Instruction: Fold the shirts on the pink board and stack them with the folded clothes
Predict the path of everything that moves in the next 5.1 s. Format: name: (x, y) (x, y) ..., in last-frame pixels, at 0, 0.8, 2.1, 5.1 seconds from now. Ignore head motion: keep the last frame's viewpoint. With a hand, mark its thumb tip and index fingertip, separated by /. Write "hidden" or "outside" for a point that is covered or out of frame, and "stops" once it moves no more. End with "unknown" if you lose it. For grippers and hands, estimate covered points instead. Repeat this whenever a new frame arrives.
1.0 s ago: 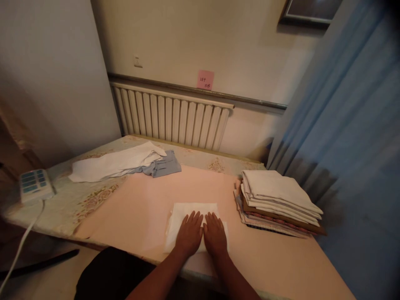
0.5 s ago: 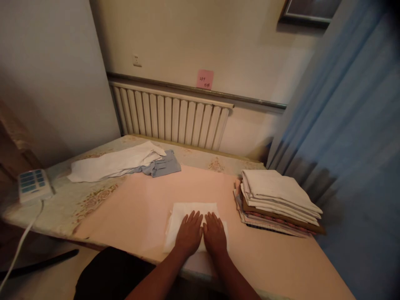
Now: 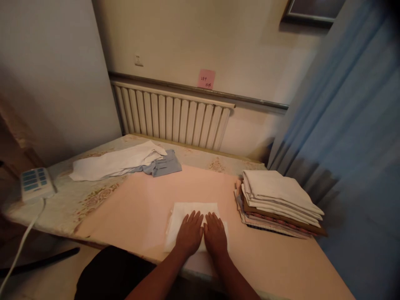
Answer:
right hand: (208, 225)/(206, 216) (207, 224)/(206, 216) (208, 224)/(206, 216) (218, 220)/(217, 217)

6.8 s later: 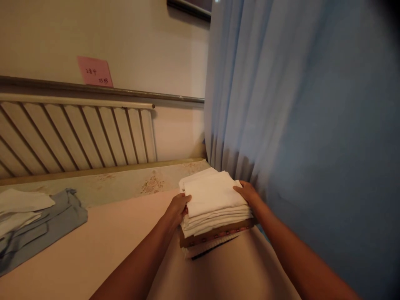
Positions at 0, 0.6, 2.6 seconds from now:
left hand: (195, 196)/(191, 196) (210, 182)/(211, 176) outside
right hand: (235, 187)/(233, 184) (210, 177)/(206, 172) (206, 185)/(207, 181)

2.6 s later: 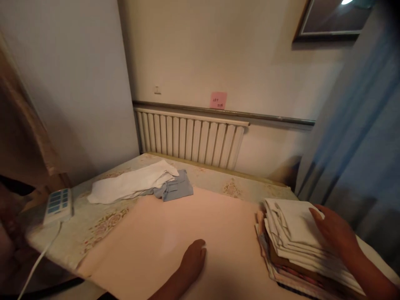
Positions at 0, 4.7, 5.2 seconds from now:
white long-sleeved button shirt: (135, 181) hidden (204, 245)

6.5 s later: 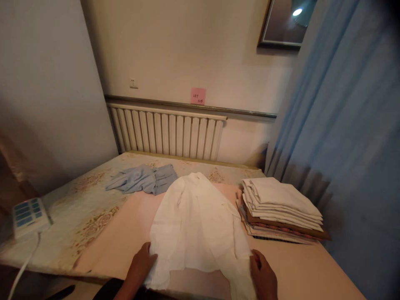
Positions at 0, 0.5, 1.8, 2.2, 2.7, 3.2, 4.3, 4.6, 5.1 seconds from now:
white long-sleeved button shirt: (198, 227) (198, 225) (194, 236) (194, 234) (196, 234) (196, 235) (201, 236) stops
left hand: (151, 252)/(151, 244) (125, 229)/(119, 223) (140, 268)/(145, 257) (176, 252)/(176, 238) (182, 253)/(181, 238) stops

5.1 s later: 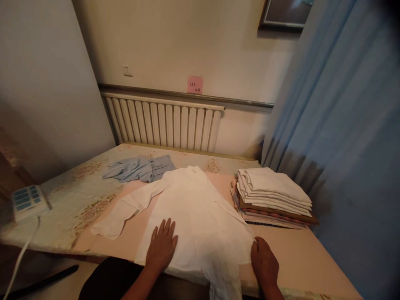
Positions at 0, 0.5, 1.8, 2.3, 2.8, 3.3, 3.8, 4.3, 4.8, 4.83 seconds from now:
right hand: (257, 243)/(255, 239) (257, 244)/(255, 240) (257, 243)/(255, 240) (257, 243)/(255, 240) (257, 244)/(255, 240) (257, 244)/(255, 240) (257, 244)/(254, 240) (258, 253)/(256, 249) (230, 243)/(229, 233) (229, 244)/(229, 233)

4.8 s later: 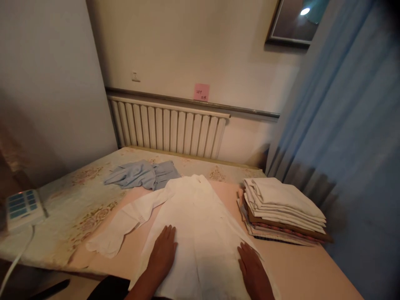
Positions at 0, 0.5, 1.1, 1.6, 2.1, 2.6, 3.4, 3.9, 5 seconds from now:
white long-sleeved button shirt: (199, 237) (196, 232) (196, 232) (195, 227) (198, 224) (202, 226) (200, 236) (201, 238) (198, 237)
left hand: (172, 242)/(173, 229) (180, 226)/(181, 217) (182, 225)/(183, 215) (181, 227)/(183, 216) (182, 231)/(185, 219) (182, 228)/(183, 218) (185, 228)/(186, 218) (185, 228)/(187, 219) outside/(206, 281)
right hand: (240, 261)/(238, 249) (241, 259)/(238, 247) (241, 258)/(238, 248) (203, 198)/(201, 199) (212, 187)/(212, 186) (227, 185)/(226, 181) (212, 272)/(204, 259) (244, 240)/(246, 245) outside/(208, 282)

